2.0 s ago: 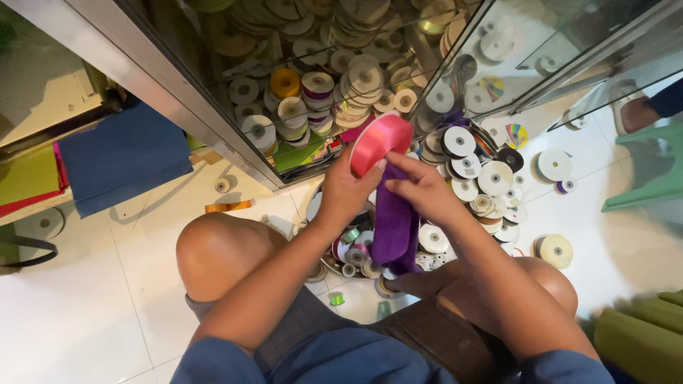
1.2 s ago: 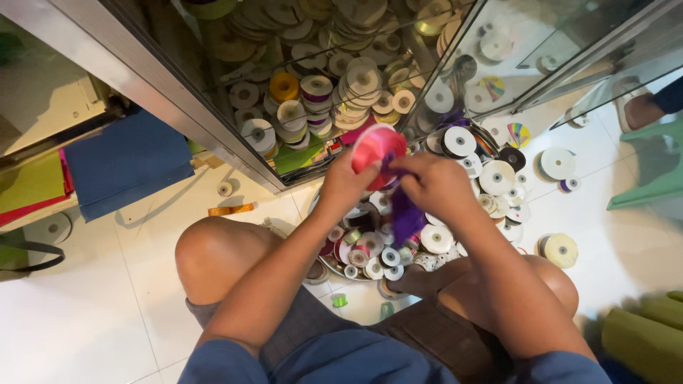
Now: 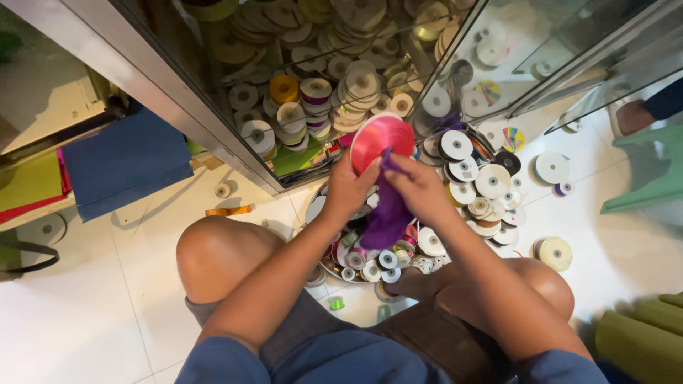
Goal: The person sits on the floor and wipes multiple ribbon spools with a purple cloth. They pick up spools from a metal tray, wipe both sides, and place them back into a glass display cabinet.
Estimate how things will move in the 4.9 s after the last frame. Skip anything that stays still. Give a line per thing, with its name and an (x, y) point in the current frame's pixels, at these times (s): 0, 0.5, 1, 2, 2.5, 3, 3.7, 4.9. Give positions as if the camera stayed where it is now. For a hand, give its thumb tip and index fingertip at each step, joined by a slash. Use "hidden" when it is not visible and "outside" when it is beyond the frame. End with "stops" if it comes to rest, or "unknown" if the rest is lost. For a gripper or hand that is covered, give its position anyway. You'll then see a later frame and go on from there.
pink ribbon spool with yellow side: (382, 144) (373, 151) (389, 165) (390, 171) (390, 169) (390, 172) (381, 164) (374, 166)
purple cloth: (388, 210) (437, 176) (415, 185) (410, 194) (410, 191) (411, 195) (413, 187) (396, 195)
left hand: (382, 167)/(374, 156) (380, 167)/(367, 154) (390, 186)/(390, 153) (400, 194)/(396, 158) (392, 190)/(395, 153) (396, 192)/(399, 158) (388, 187)/(384, 161) (386, 187)/(382, 162)
right hand: (389, 183)/(383, 164) (465, 140)/(449, 130) (418, 153)/(418, 146) (416, 151)/(411, 149) (416, 152)/(413, 140) (412, 159)/(401, 146) (415, 154)/(437, 143) (398, 170)/(388, 159)

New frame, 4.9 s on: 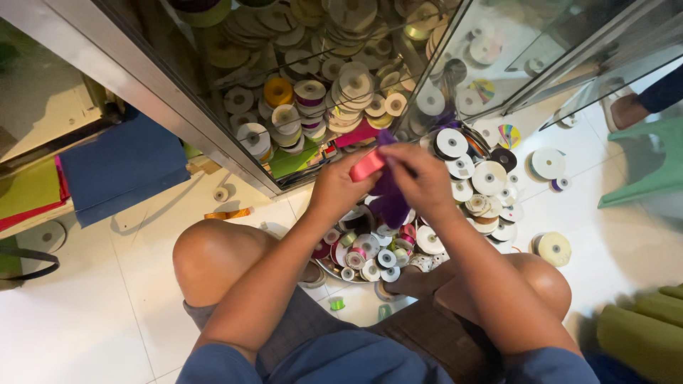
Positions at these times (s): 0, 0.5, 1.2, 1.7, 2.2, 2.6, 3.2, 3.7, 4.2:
pink ribbon spool with yellow side: (368, 164) (359, 144) (345, 137) (370, 168) (363, 173) (358, 167) (369, 180) (366, 165) (357, 166)
purple cloth: (391, 192) (409, 176) (385, 183) (386, 187) (378, 191) (371, 205) (374, 193) (363, 225) (360, 206)
left hand: (381, 184)/(377, 160) (334, 140)/(342, 149) (320, 139)/(330, 147) (361, 155)/(365, 145) (341, 155)/(374, 155) (334, 148)/(366, 149) (355, 157)/(380, 164) (348, 152)/(370, 159) (336, 145)/(364, 151)
right hand: (392, 166)/(382, 156) (428, 148)/(426, 127) (400, 164)/(394, 155) (393, 167)/(393, 150) (372, 178)/(368, 164) (373, 180)/(362, 169) (366, 171)/(362, 167) (353, 187)/(346, 184) (356, 189)/(350, 184)

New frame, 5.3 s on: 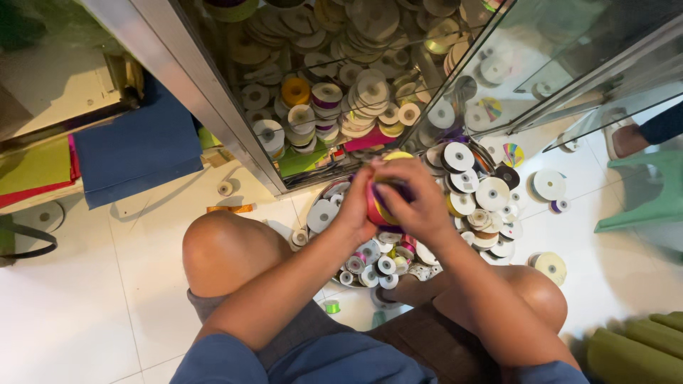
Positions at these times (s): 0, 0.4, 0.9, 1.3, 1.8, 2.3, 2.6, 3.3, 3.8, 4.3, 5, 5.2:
pink ribbon spool with yellow side: (386, 189) (391, 193) (370, 166) (354, 163) (375, 171) (374, 176) (365, 166) (412, 184) (426, 190) (428, 176) (412, 176) (407, 174)
purple cloth: (391, 192) (362, 176) (362, 176) (364, 218) (405, 167) (399, 189) (401, 189) (435, 221) (434, 223) (421, 226) (447, 220) (427, 222)
left hand: (376, 163)/(401, 171) (392, 171)/(411, 179) (349, 139)/(372, 131) (333, 143)/(352, 143) (364, 148)/(382, 150) (362, 155)/(387, 159) (343, 143)/(375, 149) (412, 224)/(414, 158) (429, 235)/(433, 182) (401, 198)/(379, 132) (396, 203)/(398, 181) (403, 202)/(399, 182)
right hand: (379, 194)/(381, 176) (404, 182)/(422, 137) (390, 188)/(389, 184) (368, 228)/(365, 219) (400, 171)/(411, 161) (385, 177)/(398, 164) (398, 183)/(406, 177) (394, 199)/(402, 157) (422, 179)/(417, 158) (457, 194)/(433, 170) (420, 191)/(419, 173) (414, 195)/(418, 175)

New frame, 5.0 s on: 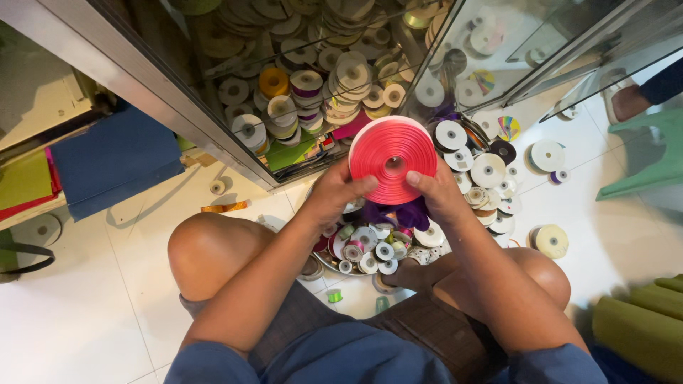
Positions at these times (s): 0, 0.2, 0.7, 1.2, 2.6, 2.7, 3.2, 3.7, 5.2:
pink ribbon spool with yellow side: (393, 161) (388, 160) (381, 154) (351, 143) (375, 145) (371, 146) (358, 142) (376, 119) outside
purple cloth: (403, 213) (391, 212) (399, 206) (391, 198) (403, 182) (401, 186) (395, 190) (405, 175) (386, 195)
left hand: (379, 191)/(380, 168) (385, 189)/(380, 168) (380, 176)/(374, 165) (321, 131)/(351, 140) (334, 157)/(374, 156) (329, 156)/(372, 157) (344, 144)/(354, 144) (361, 128)/(357, 120) outside
right hand: (401, 177)/(400, 157) (396, 181)/(400, 160) (396, 169)/(397, 155) (402, 169)/(402, 131) (370, 191)/(410, 118) (373, 200)/(408, 122) (403, 164)/(414, 129) (415, 128)/(405, 118) (392, 200)/(380, 180)

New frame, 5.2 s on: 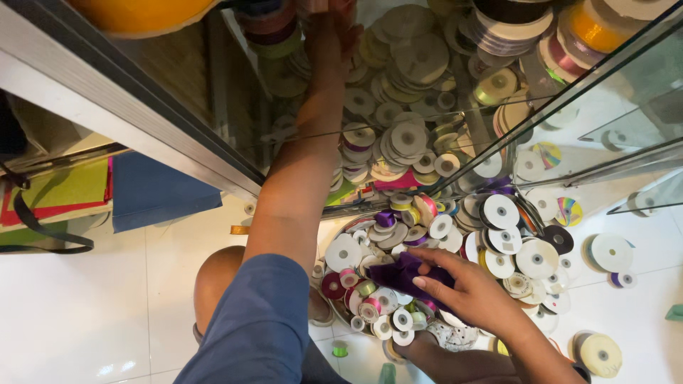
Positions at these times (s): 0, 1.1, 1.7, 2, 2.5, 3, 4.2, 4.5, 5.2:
purple cloth: (414, 277) (506, 273) (572, 277) (560, 270) (580, 268) (614, 264) (563, 261) (536, 255) (441, 219)
white spool of dark brown ribbon: hidden hidden hidden hidden hidden hidden (439, 248) (436, 233) (408, 233)
flat white ribbon spool: (343, 254) (343, 254) (353, 240) (358, 233) (365, 224) (311, 241) stops
left hand: (328, 8)/(332, 2) (450, 269)/(473, 248) (362, 254)/(374, 248) (360, 264)/(357, 248) (377, 242)/(380, 241) (450, 272)/(450, 274) (423, 265)/(430, 252) (415, 231)/(421, 221) (382, 217)/(404, 197)
right hand: (420, 287)/(411, 257) (540, 261)/(552, 229) (607, 277)/(589, 266) (565, 256)/(561, 254) (609, 262)/(595, 251) (678, 265)/(639, 251) (584, 247)/(569, 254) (571, 232)/(576, 262) (422, 228)/(451, 232)

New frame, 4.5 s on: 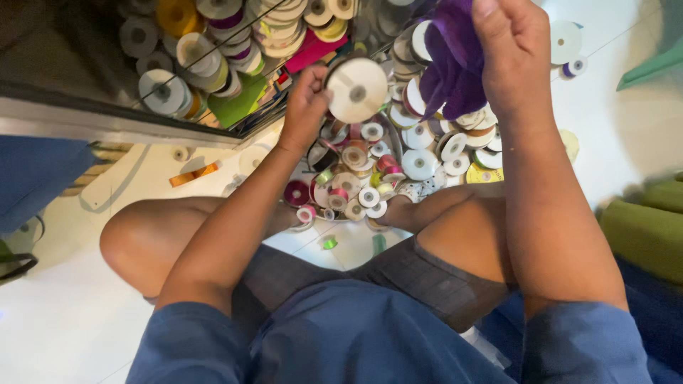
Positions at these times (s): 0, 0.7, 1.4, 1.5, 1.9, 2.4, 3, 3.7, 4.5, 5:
purple cloth: (454, 59) (335, 63) (355, 77) (347, 80) (351, 87) (357, 94) (347, 91) (341, 96) (297, 121) (308, 114)
white spool of dark brown ribbon: (355, 90) (309, 99) (333, 87) (327, 90) (333, 97) (338, 101) (330, 100) (324, 104) (293, 118) (295, 82)
left hand: (332, 98)/(334, 83) (263, 91)/(290, 57) (374, 227)/(368, 220) (351, 234)/(358, 231) (361, 178)/(376, 156) (335, 173)/(335, 171) (336, 197)/(318, 195) (317, 179)/(312, 185) (274, 92)/(314, 97) (281, 103)/(338, 98)
right hand: (484, 4)/(500, 45) (317, 85)/(353, 75) (329, 142)/(354, 39) (328, 143)/(349, 37) (329, 150)/(352, 48) (336, 151)/(356, 60) (327, 156)/(348, 47) (326, 155)/(338, 61) (301, 135)/(292, 74) (295, 141)/(309, 68)

